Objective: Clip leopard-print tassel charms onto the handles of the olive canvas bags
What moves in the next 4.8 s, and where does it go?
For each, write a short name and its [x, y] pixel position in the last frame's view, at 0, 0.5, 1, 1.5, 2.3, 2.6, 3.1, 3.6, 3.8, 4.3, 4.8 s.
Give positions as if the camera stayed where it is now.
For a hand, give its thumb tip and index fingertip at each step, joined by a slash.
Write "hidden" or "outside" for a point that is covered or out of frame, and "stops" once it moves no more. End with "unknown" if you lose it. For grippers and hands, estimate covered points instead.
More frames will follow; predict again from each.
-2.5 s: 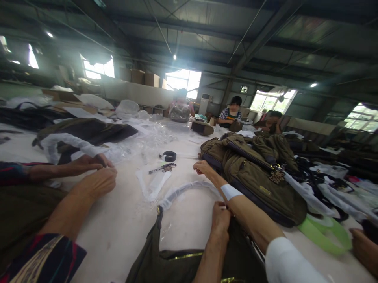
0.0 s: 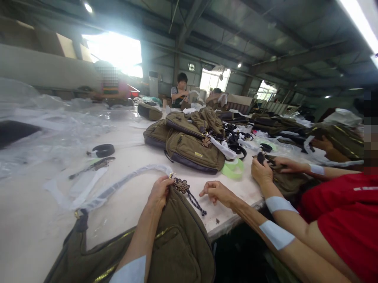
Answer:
thin clear plastic loop fastener: hidden [194, 183] [190, 176] [190, 174] [186, 173] [184, 174] [183, 174] [182, 172] [181, 172] [181, 175] hidden
right hand: [204, 191]/[205, 193] [194, 180]/[196, 178] [191, 176]/[192, 177] [191, 174]/[192, 177] [188, 175]/[188, 177] [185, 176]/[185, 176] [185, 175]/[185, 177] [183, 174]/[184, 176] [184, 172]/[183, 174] [183, 177]/[182, 178] [183, 180]/[182, 177]

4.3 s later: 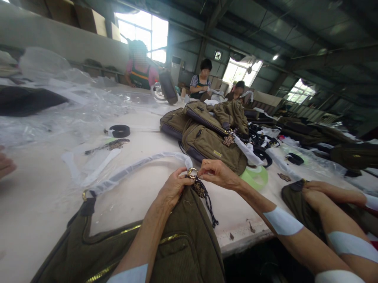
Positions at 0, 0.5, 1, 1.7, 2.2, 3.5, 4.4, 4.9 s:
leopard-print tassel charm: [200, 189] [200, 188] [202, 191] [202, 188] [203, 191] [200, 194] [196, 186] [195, 184]
right hand: [199, 177]/[197, 178] [198, 181]/[198, 177] [196, 180]/[194, 180] [196, 180]/[193, 178] [196, 182]/[192, 181] [192, 178]/[194, 183] [201, 174]/[201, 175] [198, 174]/[197, 176]

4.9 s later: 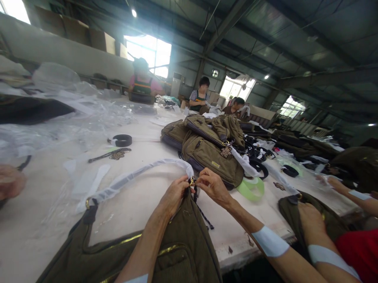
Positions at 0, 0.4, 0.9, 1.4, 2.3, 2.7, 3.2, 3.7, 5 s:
olive canvas bag with white-wrapped handle: [145, 252] [145, 250] [147, 246] [147, 245] [150, 242] [150, 247] [149, 248] stops
thin clear plastic loop fastener: hidden hidden [193, 175] [200, 177] [201, 178] [200, 181] [199, 184] [198, 184] [197, 181]
left hand: [192, 184]/[196, 178] [194, 183]/[188, 181] [191, 179]/[186, 182] [188, 179]/[185, 183] [194, 180]/[193, 176] [198, 182]/[195, 176] [200, 184]/[193, 177] [200, 186]/[193, 179] [196, 182]/[197, 185]
right hand: [197, 183]/[196, 186] [194, 182]/[193, 184] [202, 176]/[198, 176] [212, 177]/[212, 179] [212, 172]/[210, 174] [203, 179]/[201, 178] [200, 184]/[198, 184] [200, 184]/[199, 187] [199, 180]/[199, 183]

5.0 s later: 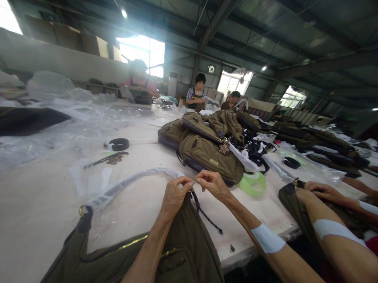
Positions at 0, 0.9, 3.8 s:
left hand: [193, 182]/[195, 185] [185, 176]/[186, 177] [114, 275]/[113, 258]
right hand: [196, 180]/[196, 183] [195, 177]/[195, 180] [185, 207]/[181, 206]

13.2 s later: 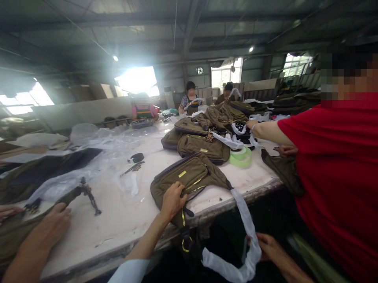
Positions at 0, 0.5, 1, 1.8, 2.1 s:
olive canvas bag with gold nameplate: [185, 181] [180, 187] [186, 173] [176, 142] [171, 158]
left hand: [186, 195]/[186, 190] [167, 173]/[170, 175] [143, 183]/[135, 179] [140, 140]/[135, 133] [137, 168]/[132, 159]
right hand: [248, 237]/[246, 238] [194, 189]/[190, 186] unknown

